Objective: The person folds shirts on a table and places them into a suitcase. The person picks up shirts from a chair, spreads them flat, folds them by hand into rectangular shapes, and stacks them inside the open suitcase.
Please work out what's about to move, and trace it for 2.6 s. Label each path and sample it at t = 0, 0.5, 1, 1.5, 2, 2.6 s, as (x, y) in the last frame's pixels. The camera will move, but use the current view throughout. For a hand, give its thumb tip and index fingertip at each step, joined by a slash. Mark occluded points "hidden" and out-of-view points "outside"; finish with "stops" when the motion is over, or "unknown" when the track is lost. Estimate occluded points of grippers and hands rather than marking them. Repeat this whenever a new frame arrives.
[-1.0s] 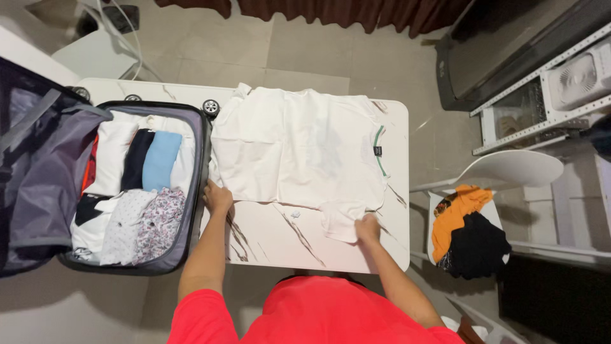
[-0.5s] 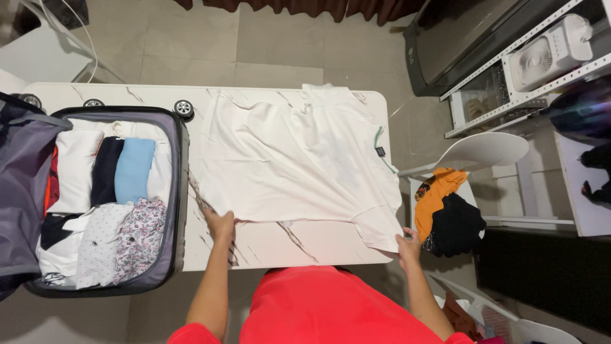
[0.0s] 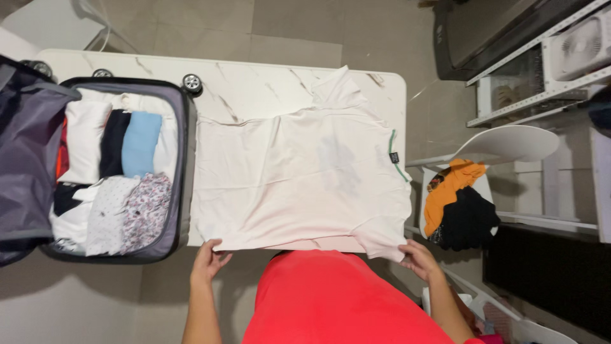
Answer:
white T-shirt with green collar: (302, 178) (309, 180) (296, 167) (295, 161) (302, 171) (305, 173)
left hand: (222, 240)/(220, 237) (213, 233)/(210, 227) (205, 209)/(199, 210) (197, 202)/(192, 200) (196, 198)/(190, 194) (200, 207)/(194, 204)
right hand: (398, 244)/(395, 238) (420, 241)/(421, 230) (396, 178)/(401, 172) (398, 194)/(404, 187) (402, 220)/(408, 216) (404, 222)/(408, 217)

